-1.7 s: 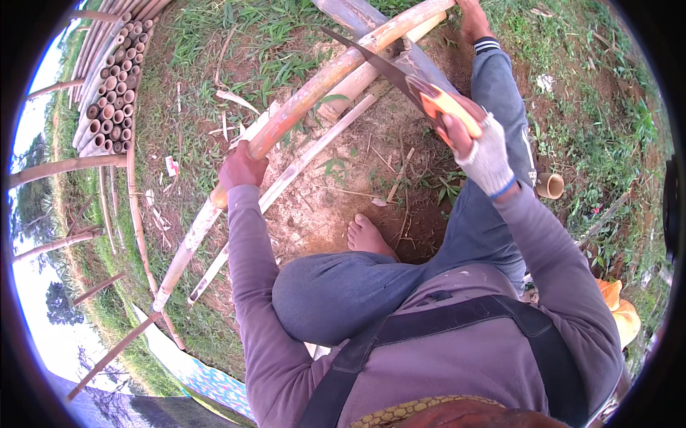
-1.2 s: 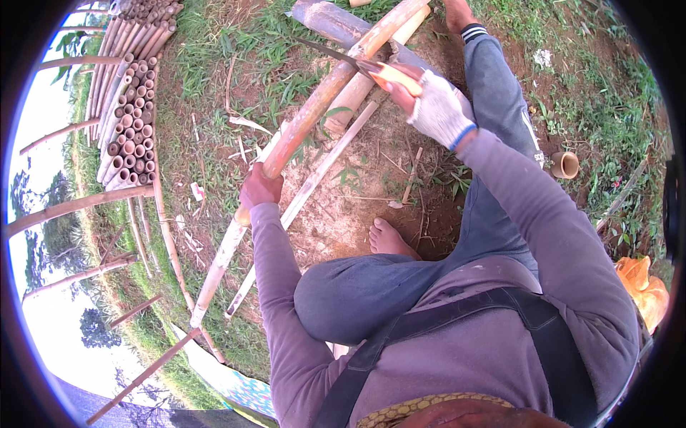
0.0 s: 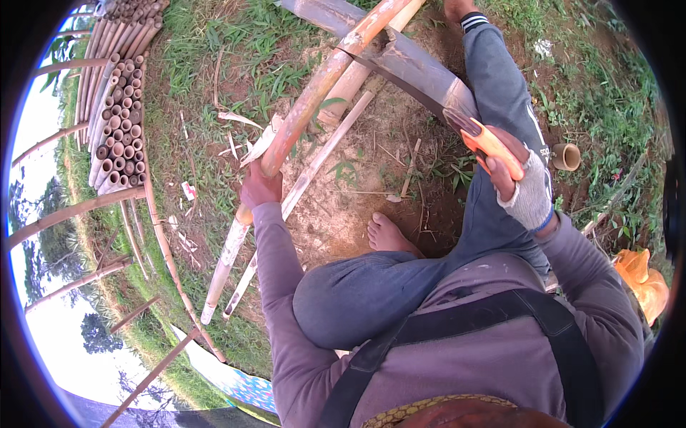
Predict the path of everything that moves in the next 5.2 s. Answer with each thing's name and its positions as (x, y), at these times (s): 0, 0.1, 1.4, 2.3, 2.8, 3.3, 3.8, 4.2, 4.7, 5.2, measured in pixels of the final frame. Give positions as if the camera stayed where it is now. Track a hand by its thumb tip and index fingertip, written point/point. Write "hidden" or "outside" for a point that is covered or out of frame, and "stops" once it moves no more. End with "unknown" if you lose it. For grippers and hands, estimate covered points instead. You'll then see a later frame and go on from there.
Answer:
hand saw with orange handle: (434, 107) (439, 107) (392, 65) (364, 98) (342, 213) (347, 257) (360, 159) (378, 122) (389, 119) (365, 122)
orange and white bamboo pole: (252, 199) (252, 197) (270, 186) (271, 213) (291, 330) (304, 361) (309, 339) (306, 342) (302, 346) (297, 352)
yellowish bamboo pole: hidden hidden hidden outside outside outside outside outside outside (280, 141)
left hand: (277, 170)/(263, 164) (276, 171)/(262, 165) (289, 170)/(274, 161) (294, 196)/(277, 187) (330, 246)/(323, 238) (309, 337)/(302, 331) (303, 313)/(291, 313) (308, 167)/(292, 140) (341, 69)/(319, 47) (207, 312)/(184, 302)
right hand: (453, 135)/(450, 110) (486, 156)/(482, 132) (429, 102)/(428, 80) (411, 124)/(414, 91) (370, 147)/(380, 136) (329, 259)/(311, 253) (420, 163)/(421, 153) (406, 178)/(408, 168) (409, 172)/(412, 165) (412, 164)/(412, 155)

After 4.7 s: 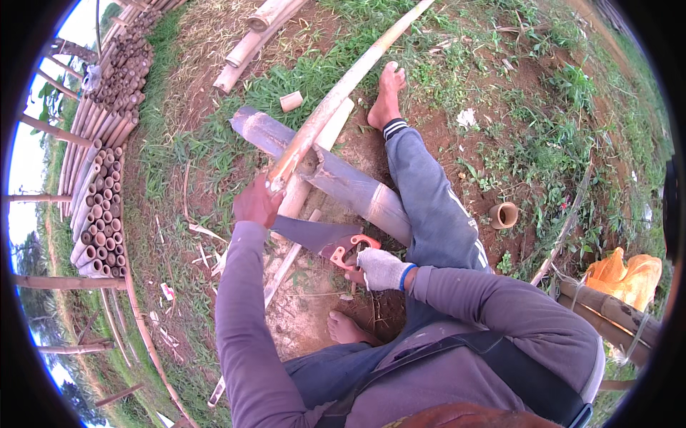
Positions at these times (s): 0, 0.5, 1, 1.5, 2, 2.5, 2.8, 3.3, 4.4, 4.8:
hand saw with orange handle: (322, 238) (300, 246) (256, 292) (256, 292) (256, 292) (256, 292) (256, 292) (256, 292) (316, 218) (321, 226)
yellowish bamboo pole: (348, 83) (242, 259) (264, 292) (242, 265) (246, 249) (246, 249) (246, 249) (246, 249) (265, 228) (255, 248)
thin pale split bamboo strip: (277, 280) (277, 280) (277, 280) (277, 280) (277, 280) (248, 348) (250, 302) (249, 276) (246, 242) (237, 264)
left hand: (281, 197)/(261, 178) (195, 405)/(173, 395) (266, 316)/(248, 305) (255, 303)/(237, 295) (252, 332)/(246, 323) (260, 341)/(256, 332) (258, 308)/(249, 300) (261, 278)/(252, 270) (253, 264)/(236, 255) (240, 289)/(223, 278)
right hand: (349, 277)/(353, 269) (351, 270)/(351, 261) (312, 230)/(294, 213) (306, 202)/(282, 182) (350, 251)/(336, 243) (313, 259)/(284, 254) (335, 200)/(310, 199) (337, 174)/(313, 170) (385, 266)/(380, 256) (386, 267)/(380, 256)

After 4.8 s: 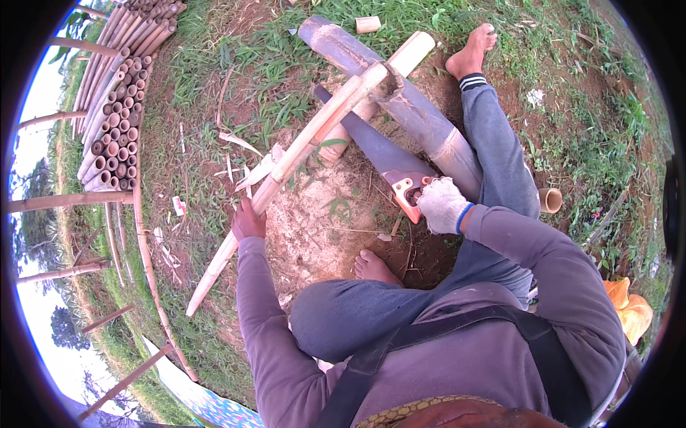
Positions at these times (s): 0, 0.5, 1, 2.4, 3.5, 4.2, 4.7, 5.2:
hand saw with orange handle: (384, 155) (453, 167) (403, 135) (373, 132) (436, 58) (412, 38) (406, 39) (411, 54)
yellowish bamboo pole: (287, 171) (290, 175) (291, 174) (290, 175) (300, 154) stops
thin pale split bamboo strip: (273, 182) (273, 194) (271, 196) (303, 246) stops
left hand: (264, 213)/(247, 199) (269, 216)/(254, 204) (267, 217)/(253, 203) (298, 183)/(279, 168) (351, 110)/(337, 94) (354, 109)/(344, 100) stops
right hand: (433, 216)/(429, 203) (499, 248)/(499, 231) (455, 194)/(456, 182) (435, 166)/(438, 139) (476, 116)/(476, 93) (454, 92)/(454, 74) (453, 90)/(455, 72) (469, 100)/(469, 85)

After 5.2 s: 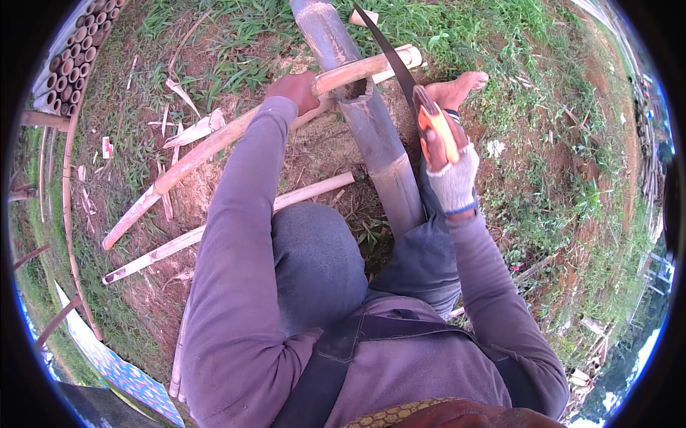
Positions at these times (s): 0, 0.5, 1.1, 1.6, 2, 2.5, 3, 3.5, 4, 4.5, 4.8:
hand saw with orange handle: (407, 86) (407, 90) (402, 75) (396, 59) (416, 107) (422, 126) (432, 147) (436, 154) (398, 68) (407, 89) (423, 126)
yellowish bamboo pole: (242, 125) (236, 129) (229, 134) (245, 123) (244, 123) (238, 128) (233, 129) (227, 132) (249, 120) (247, 121) (241, 123)
right hand: (433, 137)/(440, 121) (434, 144)/(440, 126) (424, 132)/(438, 116) (417, 98)/(427, 96) (435, 169)/(441, 166) (439, 185)/(443, 175) (443, 206)/(447, 201) (448, 212)/(452, 204) (416, 108)/(431, 92) (433, 145)/(441, 127) (449, 186)/(455, 162)

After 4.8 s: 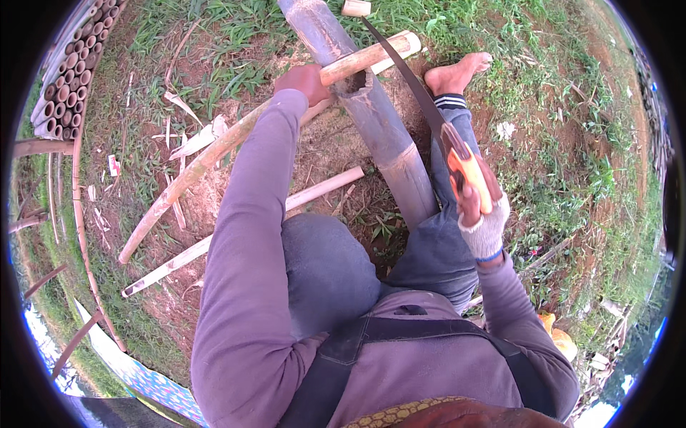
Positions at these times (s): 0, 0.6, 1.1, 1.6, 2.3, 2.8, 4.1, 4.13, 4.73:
hand saw with orange handle: (433, 116) (447, 138) (440, 129) (423, 91) (444, 127) (426, 87) (415, 69) (411, 55) (419, 81)
yellowish bamboo pole: (247, 124) (237, 131) (235, 133) (253, 120) (245, 125) (245, 127) (247, 126) (247, 120) (243, 125)
right hand: (463, 177)/(468, 152) (473, 202)/(478, 177) (470, 190)/(474, 166) (453, 146)/(457, 122) (477, 183)/(479, 159) (461, 131)/(460, 110) (447, 139)/(449, 118) (438, 115)/(441, 97) (444, 135)/(448, 116)

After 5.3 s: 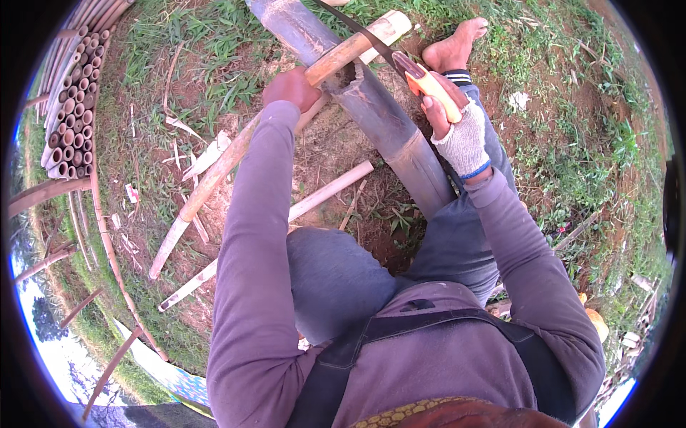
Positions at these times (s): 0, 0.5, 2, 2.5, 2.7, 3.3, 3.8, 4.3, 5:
hand saw with orange handle: (390, 58) (398, 65) (395, 157) stops
yellowish bamboo pole: (240, 143) (241, 141) (236, 183) (251, 344) (266, 371) (307, 375) (316, 375) hidden hidden
left hand: (317, 92)/(304, 79) (319, 92)/(303, 78) (271, 164)/(265, 150) (264, 314)/(257, 307) (270, 352)/(260, 345) (316, 362)/(297, 363) (296, 357)/(295, 364) (306, 259)/(298, 253) (262, 352)/(259, 325)
right hand: (427, 100)/(431, 78) (437, 111)/(437, 90) (384, 101)/(373, 56) (303, 248)/(278, 240) (297, 246)/(280, 241) (365, 185)/(367, 169) (360, 231)/(369, 214) (355, 229)/(358, 216) (433, 248)/(442, 232)

